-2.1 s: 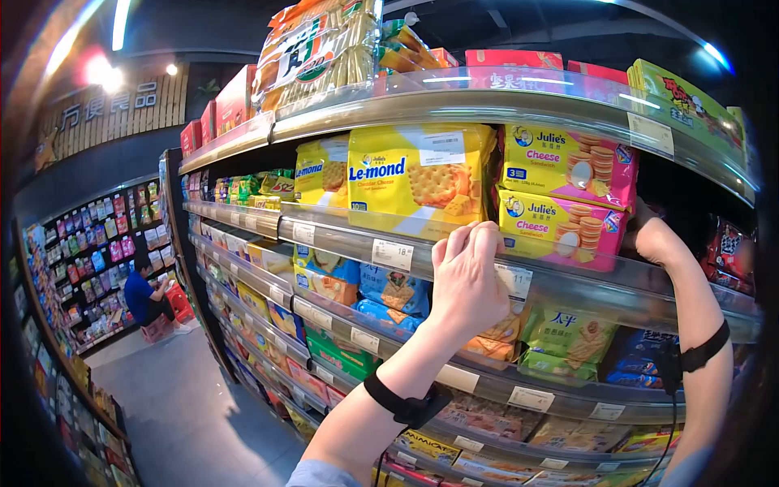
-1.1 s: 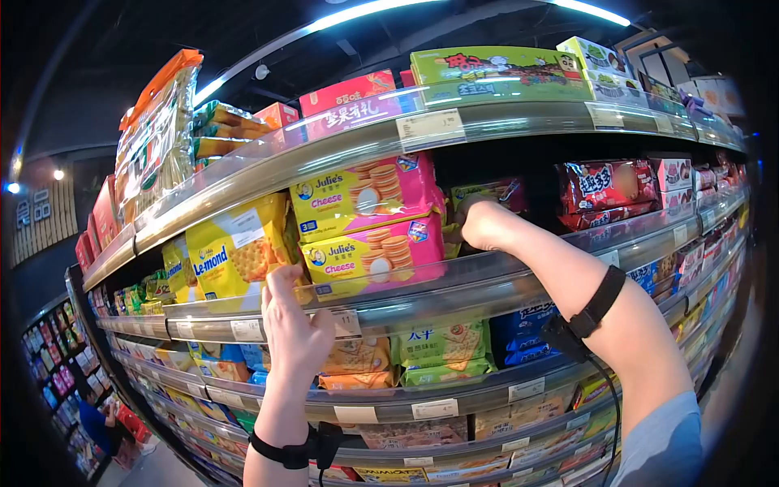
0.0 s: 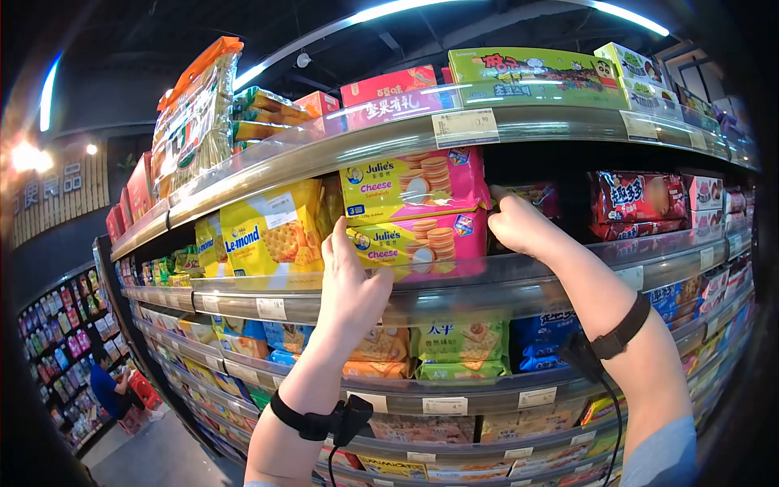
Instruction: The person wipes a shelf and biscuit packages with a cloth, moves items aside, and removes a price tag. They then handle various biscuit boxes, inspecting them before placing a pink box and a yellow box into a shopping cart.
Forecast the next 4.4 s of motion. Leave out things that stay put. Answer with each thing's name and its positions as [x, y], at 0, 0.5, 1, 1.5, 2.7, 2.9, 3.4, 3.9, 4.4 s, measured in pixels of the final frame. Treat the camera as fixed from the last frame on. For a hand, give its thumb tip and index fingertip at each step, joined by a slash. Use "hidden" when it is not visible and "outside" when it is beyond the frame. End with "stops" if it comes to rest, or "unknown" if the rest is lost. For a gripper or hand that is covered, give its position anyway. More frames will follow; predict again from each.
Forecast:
yellow and pink Julie's cheese biscuit pack: [414, 185] [412, 185] [460, 179] [528, 172] stops
yellow and pink Julie's cheese biscuit pack: [416, 246] [419, 246] [467, 243] [533, 237] stops
yellow and pink Julie's cheese biscuit pack: hidden hidden hidden [423, 210] [425, 212] [424, 212] [421, 199] [420, 200] [412, 199]
left hand: [379, 269]/[339, 220] [362, 243]/[340, 218] [401, 235]/[388, 208] [481, 233]/[466, 203] [399, 223]/[398, 186] [402, 229]/[403, 192] [398, 224]/[392, 206] [413, 225]/[393, 207] [405, 229]/[390, 167]
right hand: [492, 215]/[481, 195] [488, 193]/[481, 184] [534, 197]/[522, 195] [596, 209]/[589, 177] [539, 228]/[525, 220] [488, 252]/[478, 240] [489, 293]/[483, 283] [494, 268]/[486, 255] [488, 274]/[479, 262]

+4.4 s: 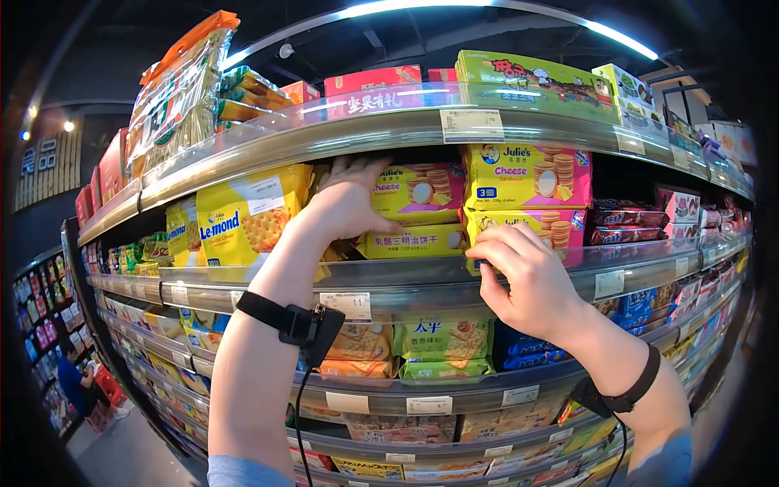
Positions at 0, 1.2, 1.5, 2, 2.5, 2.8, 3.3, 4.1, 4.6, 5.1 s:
yellow and pink Julie's cheese biscuit pack: [408, 192] [397, 176] [398, 177] [400, 182] [394, 186] [394, 180] [394, 173] [402, 207] [402, 226] [399, 237]
yellow and pink Julie's cheese biscuit pack: [411, 241] [388, 242] [386, 246] [386, 253] [379, 256] [392, 242] [395, 235] [515, 280] [583, 326] [582, 332]
left hand: [397, 224]/[386, 159] [383, 203]/[359, 151] [380, 205]/[358, 154] [380, 214]/[366, 159] [374, 215]/[364, 157] [383, 205]/[366, 154] [388, 201]/[369, 152] [382, 234]/[369, 174] [389, 242]/[381, 197] [377, 231]/[378, 201]
right hand: [489, 270]/[482, 258] [409, 233]/[409, 229] [413, 231]/[411, 229] [412, 237]/[403, 229] [385, 244]/[382, 230] [397, 224]/[397, 216] [419, 208]/[413, 205] [617, 251]/[580, 238] [658, 304]/[652, 279] [645, 310]/[639, 282]

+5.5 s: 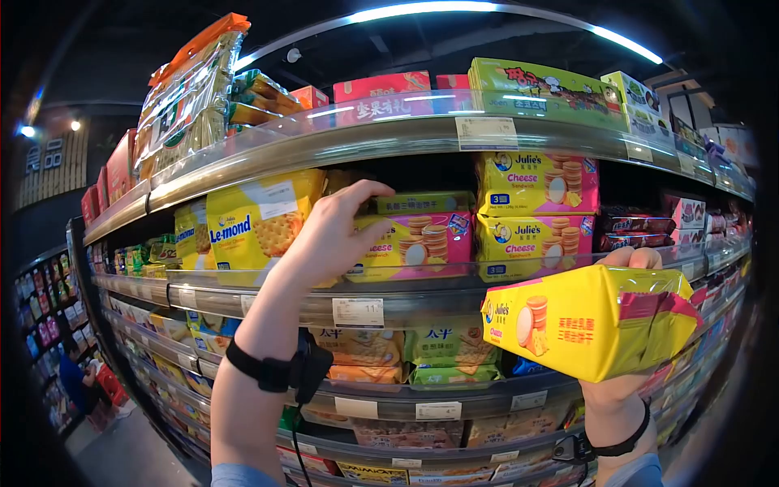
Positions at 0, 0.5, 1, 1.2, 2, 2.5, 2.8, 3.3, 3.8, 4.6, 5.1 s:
yellow and pink Julie's cheese biscuit pack: [409, 245] [389, 250] [389, 250] [389, 250] [389, 250] [389, 250] [382, 244] [388, 239] [389, 242] [392, 239] [411, 243]
yellow and pink Julie's cheese biscuit pack: [587, 321] [406, 362] [360, 254] [379, 214] [394, 195] [394, 185] [395, 183] [399, 181] [406, 185] [408, 184] [415, 180]
left hand: [386, 224]/[384, 201] [311, 436]/[333, 404] [298, 289]/[290, 250] [312, 230]/[331, 226] [348, 312]/[342, 277] [430, 296]/[399, 254] [431, 297]/[396, 257] [427, 297]/[398, 257] [426, 297]/[398, 256] stops
right hand: [665, 302]/[631, 273] [376, 444]/[388, 447] [385, 317]/[373, 286] [398, 269]/[388, 245] [412, 221]/[405, 215] [406, 219]/[403, 207] [405, 213]/[399, 202] [403, 206]/[402, 201] [411, 226]/[411, 219] [414, 230]/[405, 214] [478, 287]/[478, 258]

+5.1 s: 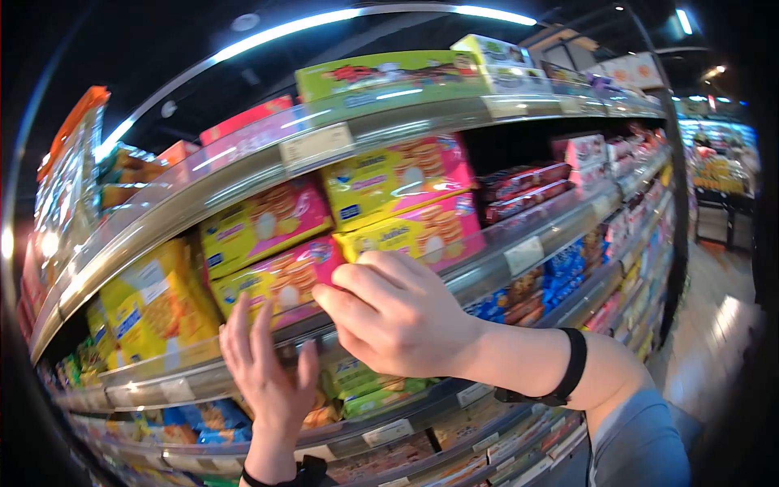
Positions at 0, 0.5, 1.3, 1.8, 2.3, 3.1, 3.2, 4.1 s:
dark red Chips Ahoy cookie pack: [523, 183] [523, 183] [520, 170] [512, 173] [505, 175] [497, 183] stops
left hand: [307, 344]/[267, 304] [406, 353]/[397, 308] [538, 274]/[529, 237] [552, 308]/[545, 270] [546, 328]/[540, 291] [471, 302]/[454, 261] [458, 288]/[435, 243] [451, 276]/[420, 238]
right hand: [348, 317]/[332, 289] [537, 149]/[528, 143] [538, 188]/[509, 156] [530, 184]/[506, 148] [526, 167]/[508, 148] [470, 160]/[471, 129] [451, 155]/[458, 130] unknown

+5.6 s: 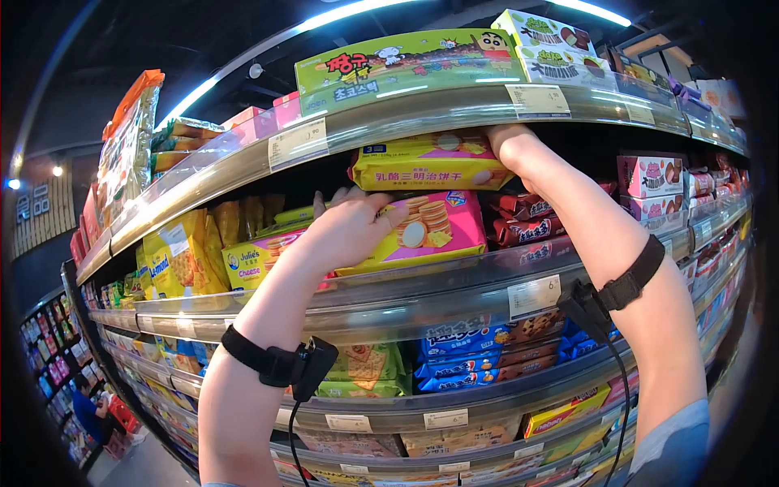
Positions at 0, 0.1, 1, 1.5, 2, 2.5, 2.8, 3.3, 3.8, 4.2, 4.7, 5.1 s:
yellow and pink Julie's cheese biscuit pack: [430, 163] [427, 166] [390, 202] [395, 198] [402, 197] [403, 195] [406, 194] [409, 196] [408, 200] [413, 197] [405, 199] [405, 199]
yellow and pink Julie's cheese biscuit pack: [411, 231] [411, 232] [411, 261] stops
dark red Chips Ahoy cookie pack: [523, 205] [523, 205] [523, 205] [523, 205] [539, 208] [539, 210] [535, 201] [539, 186] [541, 192] [545, 195] [550, 190] [550, 190]
left hand: [400, 209]/[387, 196] [403, 215]/[384, 194] [330, 243]/[322, 240] [332, 246]/[326, 229] [326, 239]/[315, 217] [341, 229]/[330, 196] [395, 206]/[374, 155] [391, 210]/[376, 166] [396, 210]/[374, 163] [405, 207]/[383, 160] [357, 204]/[352, 165] [243, 267]/[244, 245]

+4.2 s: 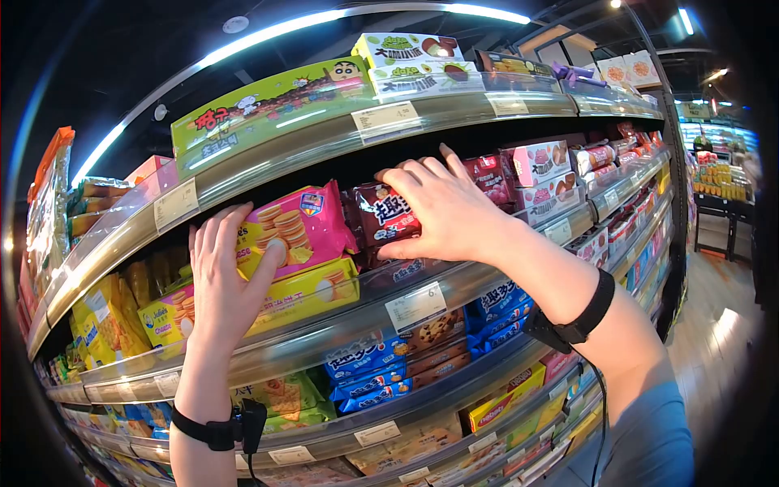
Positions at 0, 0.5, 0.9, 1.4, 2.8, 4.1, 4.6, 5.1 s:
yellow and pink Julie's cheese biscuit pack: [174, 317] [174, 317] [174, 317] [186, 316] [146, 282] [154, 296] [152, 300] [109, 331]
yellow and pink Julie's cheese biscuit pack: hidden hidden hidden hidden [174, 317] [186, 338] stops
left hand: [272, 249]/[247, 209] [228, 255]/[219, 220] [156, 325]/[153, 304] [159, 402]/[152, 386] [181, 340]/[179, 318] [143, 362]/[135, 346] [156, 369]/[146, 347] [133, 427]/[121, 408]
right hand: [390, 250]/[388, 173] [377, 242]/[378, 167] [233, 320]/[202, 296] [171, 311]/[177, 292] [143, 275]/[137, 269] [140, 279]/[140, 272] [141, 286]/[141, 276] [137, 372]/[122, 347]

